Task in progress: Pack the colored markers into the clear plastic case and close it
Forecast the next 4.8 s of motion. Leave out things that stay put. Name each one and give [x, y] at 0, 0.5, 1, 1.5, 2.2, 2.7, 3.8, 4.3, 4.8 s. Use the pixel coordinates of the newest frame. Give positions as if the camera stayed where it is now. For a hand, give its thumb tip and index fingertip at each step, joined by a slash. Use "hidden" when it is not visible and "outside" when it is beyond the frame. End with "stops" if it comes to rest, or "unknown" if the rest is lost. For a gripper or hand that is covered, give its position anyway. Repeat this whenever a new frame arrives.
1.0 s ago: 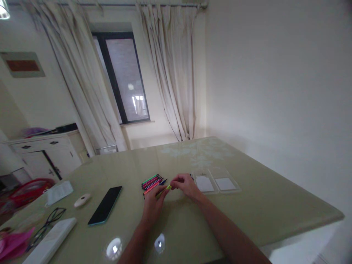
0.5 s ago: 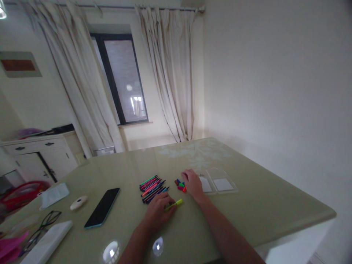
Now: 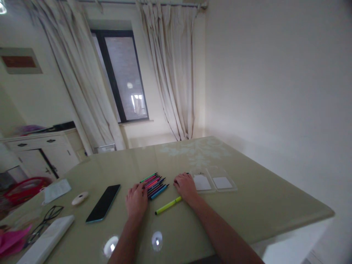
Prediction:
brown marker: hidden hidden hidden hidden [158, 186] [160, 186] [163, 185] [167, 196] [167, 204]
left hand: [145, 187]/[146, 184] [142, 181]/[143, 180] [149, 186]/[150, 187] [152, 189]/[154, 190] [155, 185]/[157, 185] [157, 185]/[161, 184] [163, 187]/[164, 185] [169, 196]/[169, 196] [152, 187]/[153, 187]
right hand: [175, 183]/[175, 184] [175, 184]/[174, 185] [176, 184]/[174, 184] [175, 183]/[173, 181] [174, 178]/[170, 179] [173, 178]/[170, 177] [169, 183]/[167, 182] [183, 168]/[180, 172] [175, 180]/[176, 184]

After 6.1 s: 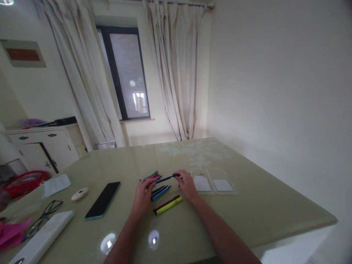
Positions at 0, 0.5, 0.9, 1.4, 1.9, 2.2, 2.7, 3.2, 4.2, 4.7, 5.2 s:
dark blue marker: [163, 180] [167, 181] [170, 177] [169, 198] stops
light blue marker: [161, 193] [161, 193] [161, 193] [161, 187] [161, 184] [162, 185] [163, 184] [165, 184] [162, 193] stops
bright green marker: [149, 176] [149, 176] [149, 176] [149, 176] [149, 176] [149, 176] [149, 176] [149, 176] [149, 176] [147, 177] [158, 178]
light blue marker cap: hidden hidden hidden hidden hidden [184, 179] [176, 178] hidden hidden hidden hidden
bright green marker cap: [181, 183] [181, 183] [181, 183] [181, 183] [181, 183] [181, 183] [181, 183] hidden hidden [177, 176] [176, 175]
left hand: [155, 181]/[158, 180] [159, 185]/[159, 182] [163, 190]/[161, 187] [156, 191]/[155, 191] [157, 187]/[158, 185] [158, 186]/[161, 184] [159, 186]/[161, 184] [161, 186]/[163, 185] [143, 185]/[145, 184] [139, 182]/[141, 180] [152, 181]/[152, 178]
right hand: [176, 176]/[172, 175] [174, 180]/[171, 179] [177, 173]/[176, 175] [179, 181]/[178, 184] [185, 179]/[183, 179] [185, 179]/[184, 180] [179, 176]/[176, 178] [173, 178]/[171, 180] [177, 180]/[177, 182] [178, 179]/[174, 176] [176, 177]/[173, 174]

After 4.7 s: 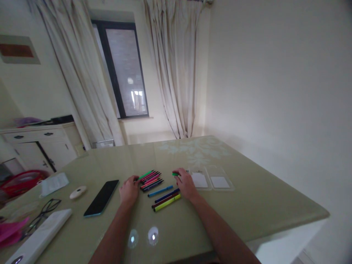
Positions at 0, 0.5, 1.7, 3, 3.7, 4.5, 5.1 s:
bright green marker: [145, 175] [156, 177] [167, 194] stops
crimson marker: hidden hidden hidden [158, 178] [158, 177] [162, 179] [163, 185]
left hand: [138, 180]/[139, 179] [150, 179]/[151, 176] [152, 184]/[153, 187] [152, 179]/[152, 179] [151, 179]/[152, 178] [154, 181]/[154, 179] [149, 180]/[151, 181]
right hand: [176, 177]/[172, 174] [174, 175]/[171, 172] [179, 181]/[178, 183] [172, 174]/[170, 175] [173, 174]/[169, 173] [170, 177]/[168, 176] [170, 182]/[168, 181]

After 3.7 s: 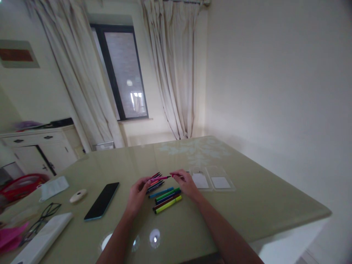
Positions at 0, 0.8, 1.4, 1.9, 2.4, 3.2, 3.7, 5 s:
crimson marker: [159, 178] [163, 180] [164, 186] [163, 193] stops
dark purple marker: hidden hidden hidden [153, 186] [155, 183] [156, 183] [159, 181] [164, 185]
left hand: [152, 180]/[152, 179] [155, 182]/[155, 181] [150, 181]/[152, 182] [149, 188]/[150, 189] [151, 185]/[152, 185] [153, 185]/[153, 185] [154, 184]/[155, 182] [159, 186]/[161, 185]
right hand: [174, 175]/[170, 174] [171, 178]/[168, 177] [171, 183]/[169, 182] [189, 171]/[186, 170] [188, 174]/[190, 178] [190, 173]/[189, 175] [178, 175]/[177, 173] [171, 183]/[169, 182]

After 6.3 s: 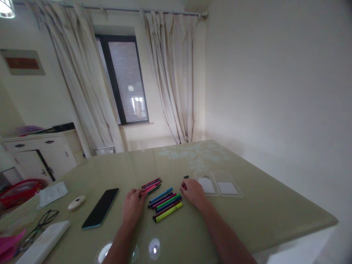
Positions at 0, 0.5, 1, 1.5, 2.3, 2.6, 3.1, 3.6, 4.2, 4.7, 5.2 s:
orange marker: [149, 190] [150, 187] [157, 186] [164, 188] [161, 194] stops
orange marker cap: [183, 187] [181, 182] [173, 180] hidden hidden hidden hidden hidden hidden hidden hidden
dark green marker cap: [186, 177] hidden hidden hidden hidden hidden hidden [175, 179] hidden hidden hidden
left hand: [144, 192]/[145, 191] [147, 189]/[149, 188] [154, 187]/[155, 186] [159, 191]/[159, 190] [159, 194]/[159, 194] [148, 192]/[150, 192] [149, 190]/[150, 188] [152, 189]/[152, 187] [155, 191]/[157, 190] [155, 193]/[155, 194] [153, 188]/[154, 189]
right hand: [183, 188]/[182, 188] [178, 176]/[177, 179] [175, 178]/[174, 178] [172, 181]/[173, 183] [182, 173]/[179, 174] [190, 177]/[188, 177] [191, 178]/[188, 178] [176, 181]/[174, 180] [174, 183]/[171, 184] [191, 170]/[188, 170] [173, 185]/[171, 181]

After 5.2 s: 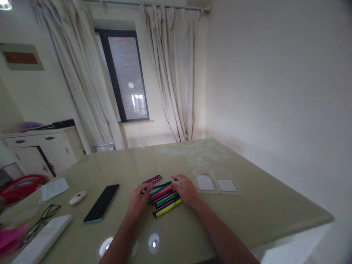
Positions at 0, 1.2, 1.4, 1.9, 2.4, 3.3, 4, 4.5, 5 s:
dark green marker: [160, 187] hidden hidden [160, 198] [160, 198] hidden hidden hidden hidden
magenta marker: [154, 181] [154, 181] [154, 181] [154, 181] [152, 182] [164, 187] [163, 192] stops
black marker: [151, 178] [151, 178] [151, 178] [151, 178] [151, 178] [151, 178] [153, 180] [152, 183] [157, 183]
black marker cap: [187, 183] [187, 183] [187, 183] hidden hidden hidden [187, 182] [181, 179] [175, 180]
left hand: [153, 185]/[154, 187] [161, 196]/[163, 189] [161, 195]/[164, 191] [147, 186]/[151, 182] [148, 185]/[149, 185] [155, 188]/[157, 188] [144, 185]/[147, 181] [145, 188]/[148, 185] [148, 185]/[150, 183]
right hand: [173, 183]/[170, 179] [162, 192]/[161, 195] [162, 193]/[162, 198] [185, 177]/[185, 180] [182, 182]/[183, 184] [171, 182]/[169, 184] [187, 179]/[189, 181] [179, 181]/[179, 181] [173, 182]/[171, 181]

